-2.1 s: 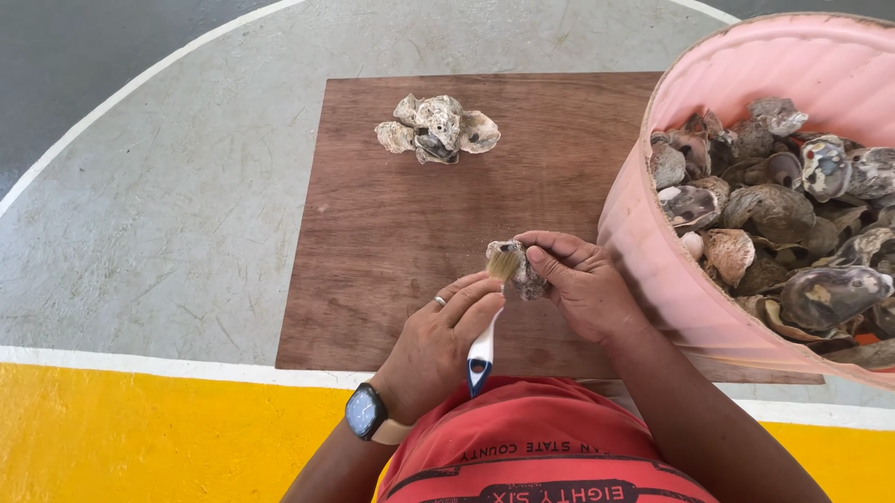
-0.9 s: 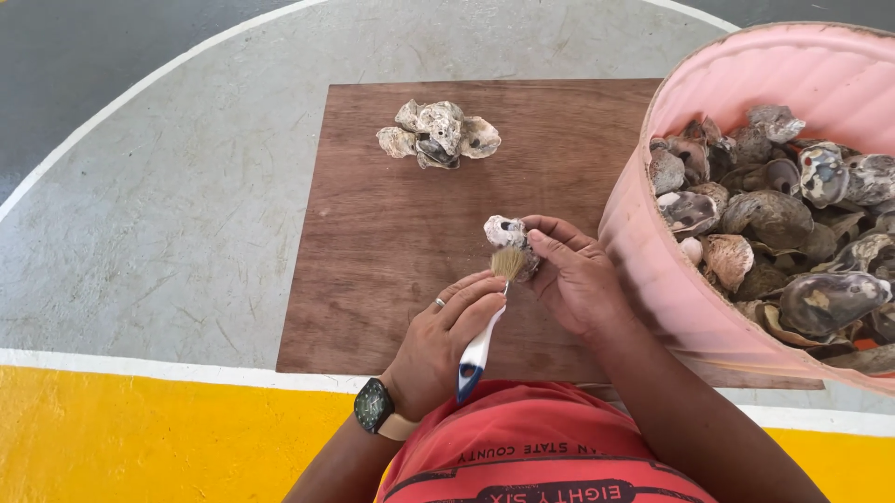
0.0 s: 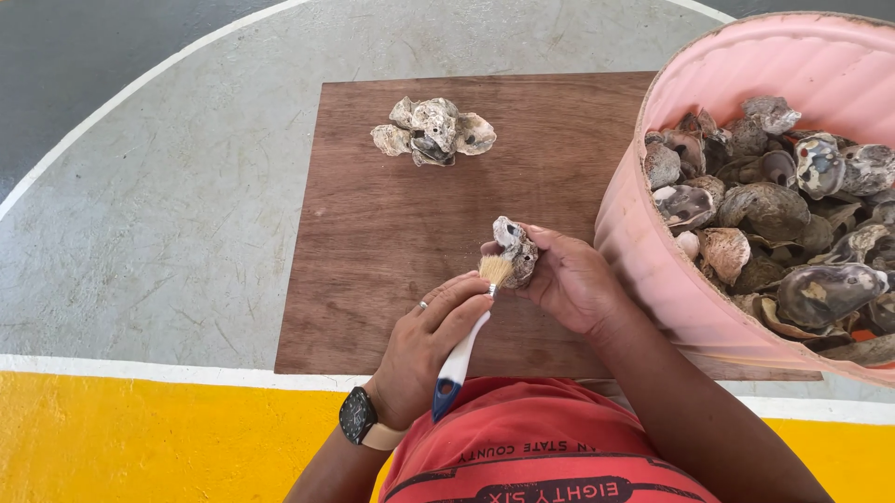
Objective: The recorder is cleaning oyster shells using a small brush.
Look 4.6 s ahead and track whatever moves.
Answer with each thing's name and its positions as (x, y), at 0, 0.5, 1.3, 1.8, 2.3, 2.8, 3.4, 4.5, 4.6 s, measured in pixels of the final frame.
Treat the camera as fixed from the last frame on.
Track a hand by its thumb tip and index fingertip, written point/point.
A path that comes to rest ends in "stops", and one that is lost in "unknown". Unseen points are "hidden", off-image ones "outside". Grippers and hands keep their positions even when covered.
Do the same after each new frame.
small paintbrush with white and blue handle: (470, 335) (476, 341) (489, 343) (506, 353) (501, 354) (492, 341) (481, 350) stops
white and gray knobbly oyster shell: (513, 250) (523, 240) (526, 238) (529, 232) (523, 234) (516, 232) (531, 237) (517, 238) (528, 238)
left hand: (477, 328)/(489, 300) (479, 336)/(494, 301) (486, 338)/(496, 302) (505, 345)/(517, 305) (504, 341)/(514, 307) (498, 333)/(507, 304) (485, 341)/(495, 309) (497, 334)/(503, 305) (486, 338)/(496, 309)
right hand: (538, 227)/(501, 228) (539, 221)/(516, 213) (540, 217)/(531, 214) (543, 217)/(534, 217) (536, 225)/(518, 224) (548, 217)/(512, 220) (557, 221)/(532, 215) (548, 224)/(519, 221) (557, 221)/(527, 216)

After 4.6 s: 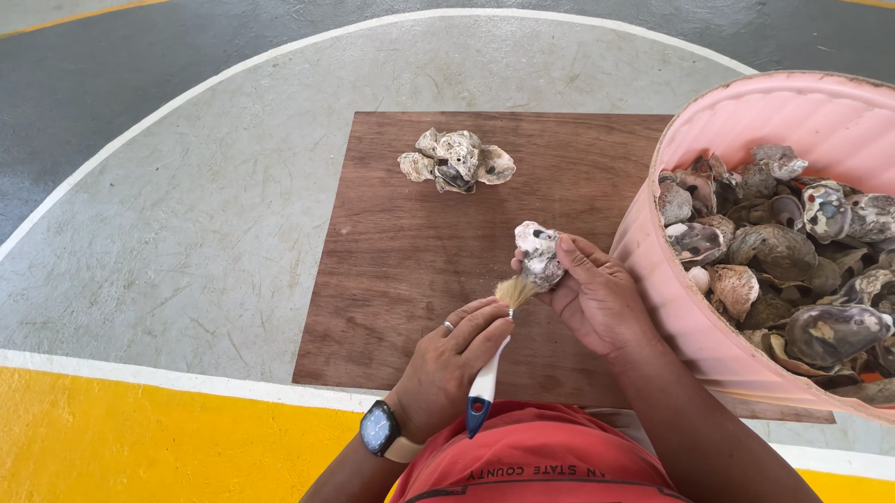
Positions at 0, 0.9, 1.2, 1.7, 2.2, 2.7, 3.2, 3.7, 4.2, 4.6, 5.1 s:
white and gray knobbly oyster shell: (538, 256) (535, 258) (523, 262) (525, 269) (530, 271) (525, 275) (519, 279) (516, 278) (520, 281) (524, 280) (534, 278)
left hand: (496, 348)/(508, 320) (495, 350)/(507, 322) (501, 334)/(515, 302) (496, 340)/(511, 307) (492, 344)/(504, 311) (496, 338)/(506, 305) (496, 335)/(509, 303) (502, 339)/(512, 308) (491, 345)/(508, 312) stops
right hand: (567, 241)/(539, 236) (562, 240)/(528, 239) (553, 245)/(530, 238) (553, 254)/(530, 244) (557, 254)/(533, 246) (553, 258)/(531, 251) (543, 264)/(522, 255) (543, 262)/(522, 256) (545, 264)/(521, 257) (549, 261)/(526, 256) (557, 257)/(537, 254)

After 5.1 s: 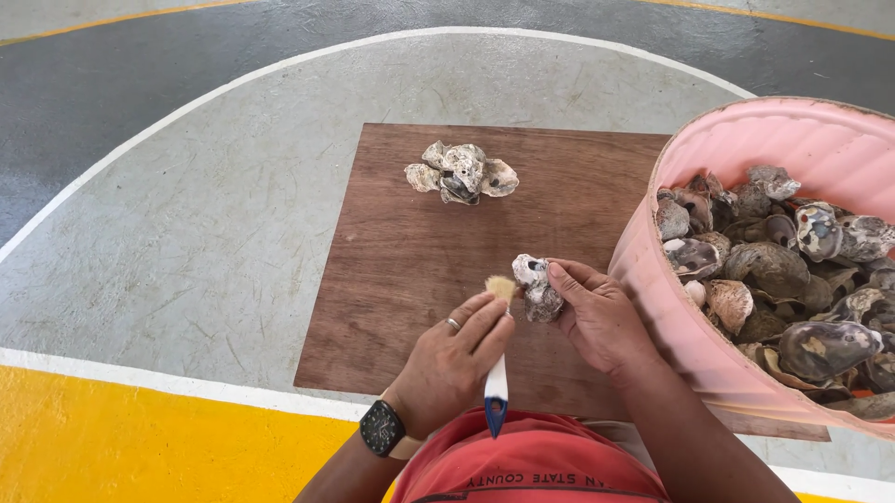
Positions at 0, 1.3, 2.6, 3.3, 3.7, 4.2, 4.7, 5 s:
white and gray knobbly oyster shell: (537, 286) (546, 285) (546, 274) (548, 271) (548, 270) (555, 268) (548, 263) (547, 264)
right hand: (560, 266)/(540, 263) (551, 270)/(541, 259) (567, 259)/(541, 245) (567, 259)/(540, 239) (576, 254)/(543, 237) (583, 253)/(553, 236) (571, 250)/(549, 233) (574, 249)/(550, 232)

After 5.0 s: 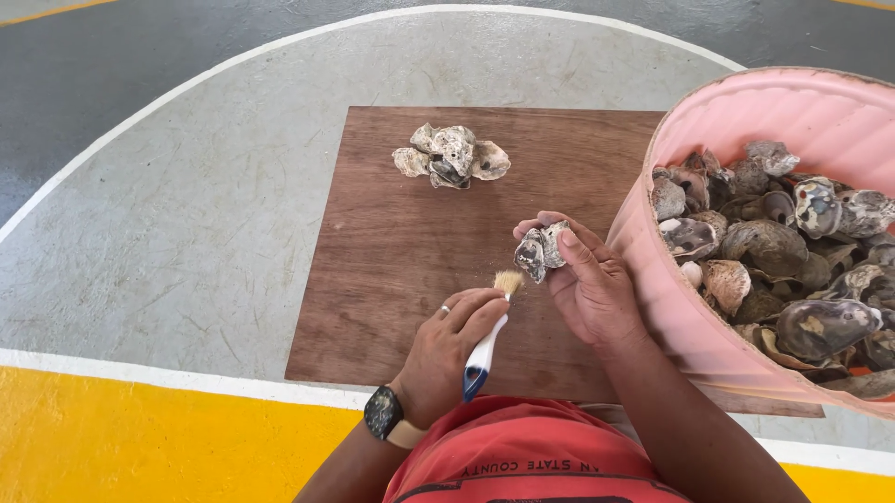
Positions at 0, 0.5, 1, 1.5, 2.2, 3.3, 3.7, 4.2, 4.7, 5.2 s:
small paintbrush with white and blue handle: (489, 335) (493, 343) (500, 346) (499, 345) (510, 338) (497, 344) (494, 341) (502, 342) (503, 328) (507, 333)
left hand: (490, 336)/(505, 301) (500, 336)/(509, 302) (505, 340)/(517, 307) (499, 349)/(514, 313) (512, 333)/(521, 294) (503, 340)/(514, 305) (502, 339)/(514, 306) (509, 340)/(522, 301) (508, 323)/(517, 284) (508, 338)/(524, 300)
right hand: (568, 235)/(544, 218) (568, 234)/(542, 218) (569, 234)/(541, 220) (576, 231)/(545, 219) (556, 239)/(534, 227) (566, 237)/(542, 222) (568, 238)/(545, 221) (568, 238)/(543, 221) (555, 258)/(529, 229) (562, 259)/(536, 229)

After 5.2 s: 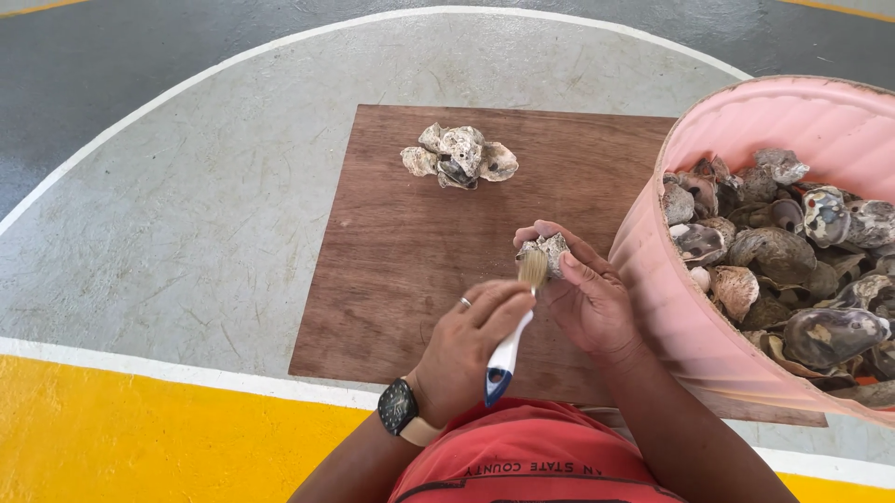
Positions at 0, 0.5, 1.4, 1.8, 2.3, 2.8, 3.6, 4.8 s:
small paintbrush with white and blue handle: (513, 330) (502, 333) (499, 328) (493, 325) (493, 328) (462, 316) (473, 330) (456, 318)
white and gray knobbly oyster shell: (544, 257) (553, 257) (547, 266) (550, 268) (547, 271) (542, 253) (462, 153) (450, 142)
left hand: (514, 335)/(531, 297) (505, 337)/(521, 303) (503, 332)/(518, 295) (494, 326)/(509, 289) (499, 326)/(512, 291) (466, 318)/(476, 284) (465, 337)/(479, 298) (457, 318)/(469, 283)
right hand: (569, 257)/(543, 226) (585, 237)/(540, 241) (576, 236)/(531, 254) (581, 236)/(537, 252) (575, 236)/(528, 247) (575, 222)/(538, 232) (451, 154)/(467, 118) (779, 228)/(781, 186)

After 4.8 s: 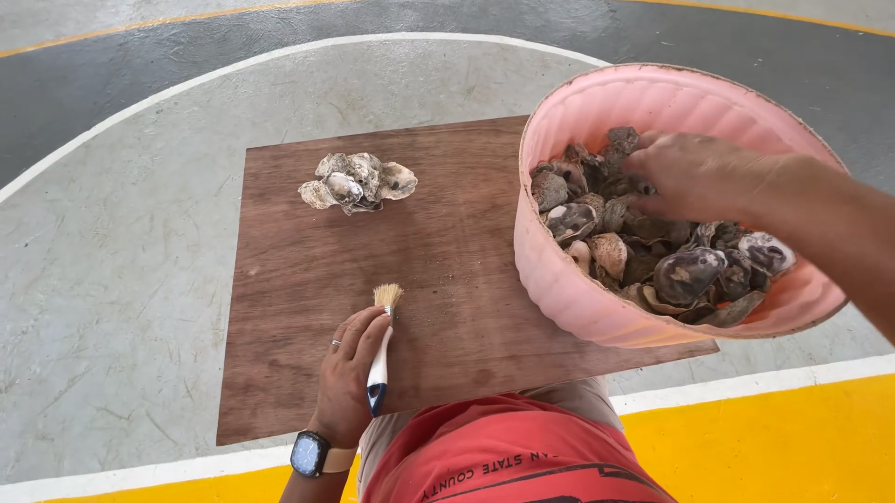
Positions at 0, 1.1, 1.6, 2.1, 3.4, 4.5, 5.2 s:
small paintbrush with white and blue handle: (380, 349) (441, 227) (402, 251) (352, 291) (427, 266) (424, 353) (435, 341)
small gray oval oyster shell: hidden (500, 345) (487, 327) (464, 305) (463, 292) (449, 278) (447, 277)
left hand: (383, 348)/(386, 313) (447, 222)/(457, 206) (405, 260)/(422, 244) (367, 293)/(372, 274) (425, 273)/(428, 262) (426, 353)/(440, 319) (435, 344)/(448, 307)
right hand: (633, 208)/(627, 172) (500, 354)/(488, 344) (501, 301)/(475, 303) (482, 290)/(456, 280) (476, 283)/(461, 267) (467, 267)/(442, 255) (467, 267)/(438, 256)

